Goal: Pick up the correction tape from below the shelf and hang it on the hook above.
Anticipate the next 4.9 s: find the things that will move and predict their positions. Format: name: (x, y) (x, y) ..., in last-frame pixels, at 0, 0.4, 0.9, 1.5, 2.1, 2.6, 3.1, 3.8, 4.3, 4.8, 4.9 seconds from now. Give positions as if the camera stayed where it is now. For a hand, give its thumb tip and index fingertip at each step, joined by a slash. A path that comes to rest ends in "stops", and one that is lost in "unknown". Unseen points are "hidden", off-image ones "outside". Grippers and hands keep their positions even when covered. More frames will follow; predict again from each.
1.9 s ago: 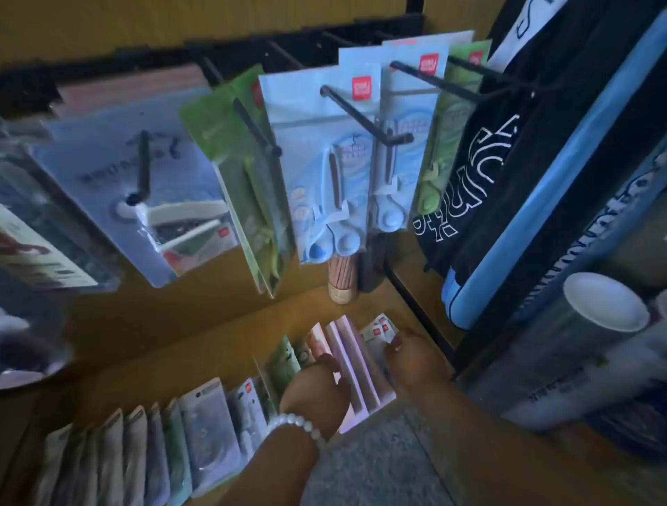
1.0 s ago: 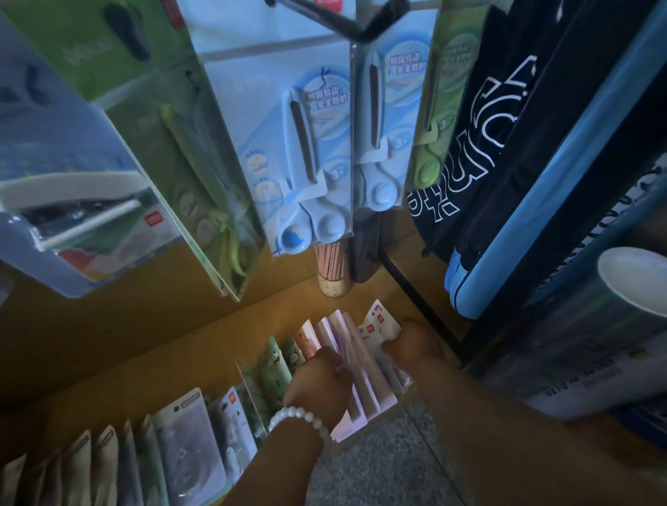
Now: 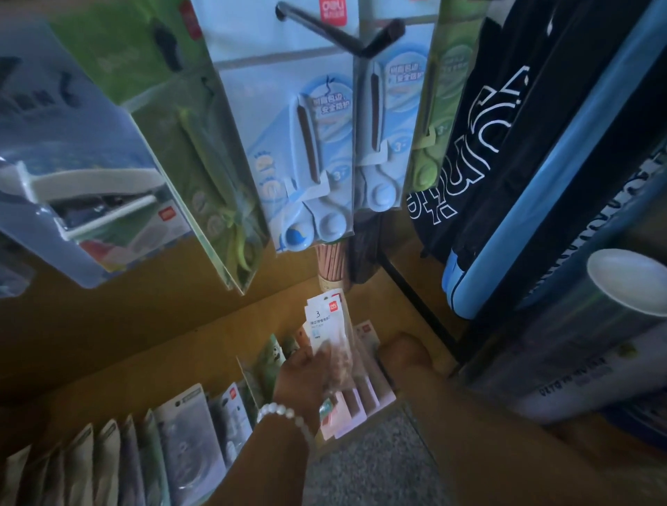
small white correction tape pack: (367, 339) (388, 313) (419, 315) hidden hidden hidden hidden hidden hidden hidden hidden
small white correction tape pack: (329, 336) (320, 339) (369, 363) hidden hidden hidden hidden hidden hidden hidden hidden
left hand: (334, 343)/(334, 347) (322, 343)/(328, 355) (376, 342)/(360, 314) unknown
right hand: (384, 348)/(386, 351) (408, 310)/(410, 315) (467, 309)/(470, 306) unknown

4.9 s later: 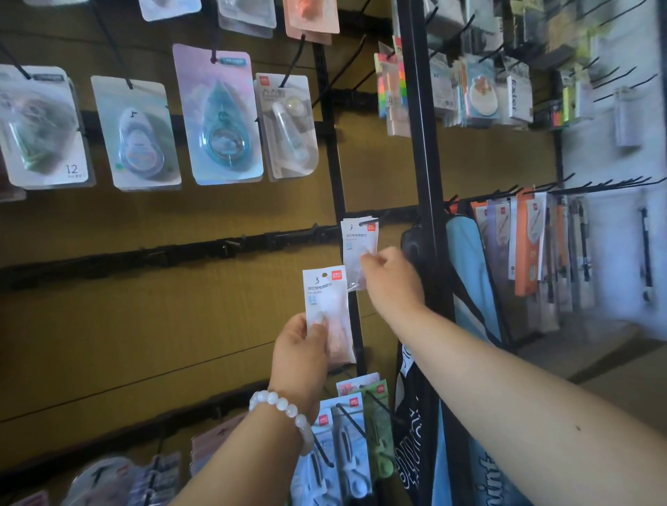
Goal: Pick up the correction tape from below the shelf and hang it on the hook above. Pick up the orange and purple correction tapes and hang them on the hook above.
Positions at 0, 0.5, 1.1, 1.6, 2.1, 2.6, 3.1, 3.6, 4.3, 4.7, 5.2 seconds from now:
small white correction tape pack: (328, 315) (386, 251) (388, 250) (369, 254) stops
left hand: (320, 312)/(332, 316) (335, 299)/(349, 305) (325, 312)/(342, 319) (324, 325)/(340, 334) (315, 407)/(322, 422) outside outside outside outside outside outside
right hand: (364, 248)/(370, 264) (402, 218)/(394, 236) (398, 220)/(393, 240) (382, 230)/(380, 245) (386, 309)/(389, 313) outside outside outside outside outside outside

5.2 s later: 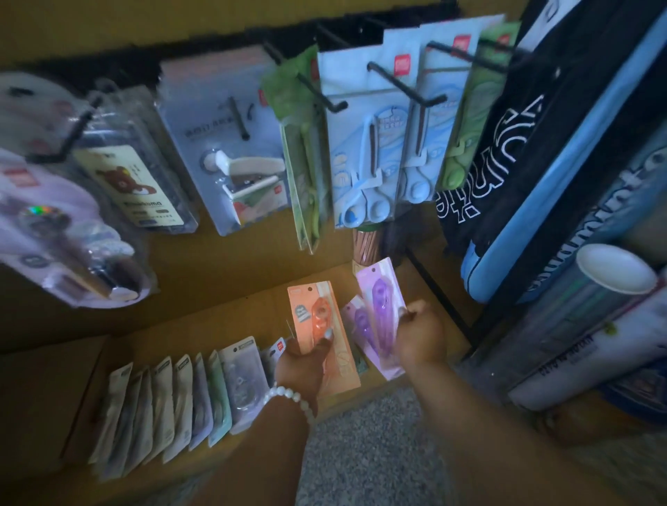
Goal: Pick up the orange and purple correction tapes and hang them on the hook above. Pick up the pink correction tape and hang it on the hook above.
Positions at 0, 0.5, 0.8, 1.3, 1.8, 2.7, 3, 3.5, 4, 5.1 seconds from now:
orange correction tape pack: (323, 337) (354, 356) (364, 346) outside outside outside outside outside outside outside
purple correction tape pack: (382, 310) (417, 325) (463, 308) outside hidden outside outside stops
left hand: (329, 324)/(320, 332) (370, 352)/(360, 353) (412, 361)/(373, 348) unknown
right hand: (406, 307)/(405, 314) (455, 319)/(450, 318) (519, 296)/(528, 321) unknown

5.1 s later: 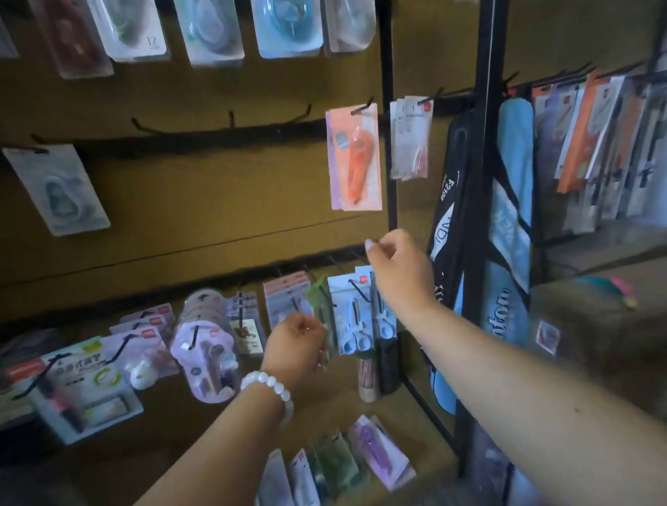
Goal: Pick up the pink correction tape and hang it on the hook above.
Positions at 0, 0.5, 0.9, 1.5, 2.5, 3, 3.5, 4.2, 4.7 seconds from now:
pink correction tape pack: (379, 451) (379, 451) (379, 451) (377, 443) (341, 446) (341, 446) (347, 441) (325, 327) (309, 219)
pink correction tape pack: (403, 472) (403, 472) (403, 472) hidden (379, 450) (383, 423) (381, 430) (379, 323) (391, 157)
left hand: (322, 326)/(321, 335) (326, 433)/(327, 444) (353, 459)/(346, 475) (365, 463)/(358, 466) (353, 448)/(337, 435) (354, 442)/(340, 436) (359, 436)/(357, 429) (344, 318)/(338, 314) (318, 210)/(316, 214)
right hand: (371, 237)/(378, 246) (378, 407)/(385, 414) (401, 436)/(409, 440) (407, 436)/(408, 455) (375, 455)/(398, 446) (382, 428)/(388, 439) (376, 439)/(384, 429) (376, 321)/(380, 316) (390, 144)/(391, 155)

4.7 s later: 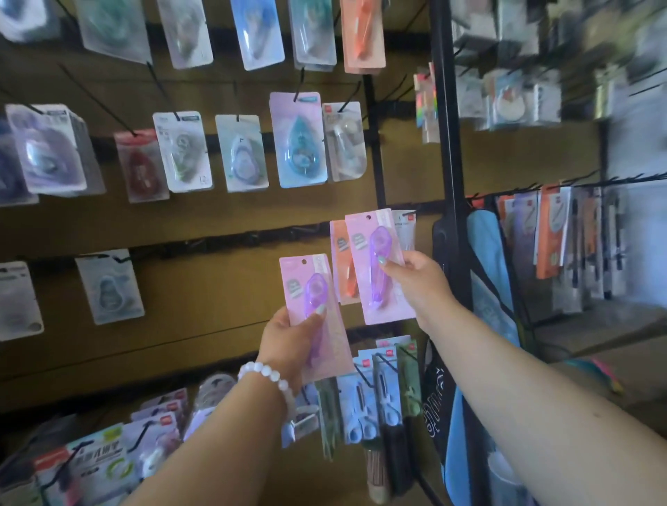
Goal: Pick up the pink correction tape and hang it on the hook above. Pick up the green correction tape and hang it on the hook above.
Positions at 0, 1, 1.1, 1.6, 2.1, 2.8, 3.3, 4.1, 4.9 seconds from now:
pink correction tape pack: (316, 316) (323, 328) (326, 329) (331, 326) (358, 301) (373, 261) (367, 262) stops
pink correction tape pack: (379, 266) (370, 264) (367, 266) (337, 264) (337, 264) (337, 264) (337, 264) (337, 264) hidden
left hand: (323, 307)/(321, 309) (329, 318)/(329, 318) (331, 319)/(331, 319) (331, 308)/(336, 314) (354, 294)/(362, 307) (335, 311)/(345, 324) (331, 316)/(345, 331) (319, 408)/(319, 421) outside
right hand: (378, 256)/(381, 262) (376, 255)/(372, 264) (373, 256)/(369, 266) (362, 261)/(379, 262) (357, 283)/(361, 296) (372, 242)/(371, 254) (369, 245)/(377, 261) (360, 330)/(364, 341) outside

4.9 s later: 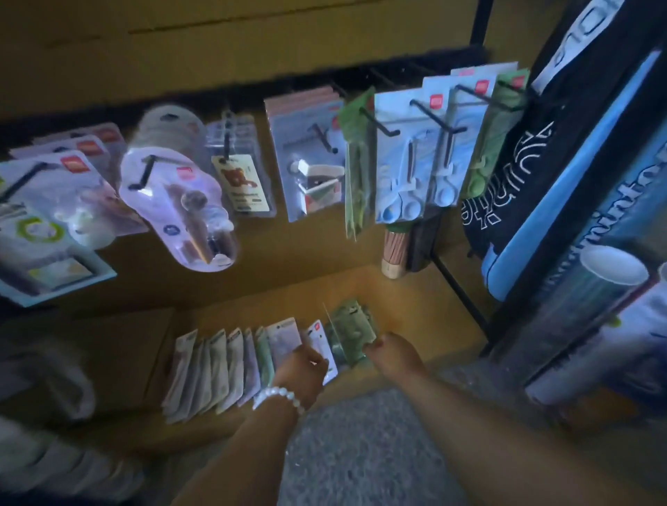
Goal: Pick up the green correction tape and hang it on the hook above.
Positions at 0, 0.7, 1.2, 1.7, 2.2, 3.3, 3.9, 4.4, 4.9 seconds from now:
green correction tape pack: (352, 331) (347, 318) (320, 337) (313, 342) (323, 340) (324, 348) (319, 330) (316, 306) (258, 15)
green correction tape pack: hidden hidden (352, 329) (363, 298) (305, 311) hidden hidden hidden hidden
green correction tape pack: hidden hidden (353, 310) (353, 310) (351, 315) (360, 315) (361, 329) hidden hidden
left hand: (322, 361)/(326, 362) (329, 336)/(331, 344) (330, 322)/(319, 334) (317, 325)/(306, 334) (328, 329)/(321, 333) (325, 330)/(317, 342) (339, 303)/(327, 323) (362, 297)/(342, 299) outside/(286, 37)
right hand: (363, 344)/(373, 358) (369, 322)/(363, 330) (376, 329)/(382, 335) (389, 307)/(387, 310) (368, 324)/(375, 331) (369, 342)/(383, 340) (351, 344)/(366, 316) (372, 315)/(383, 299) outside/(489, 41)

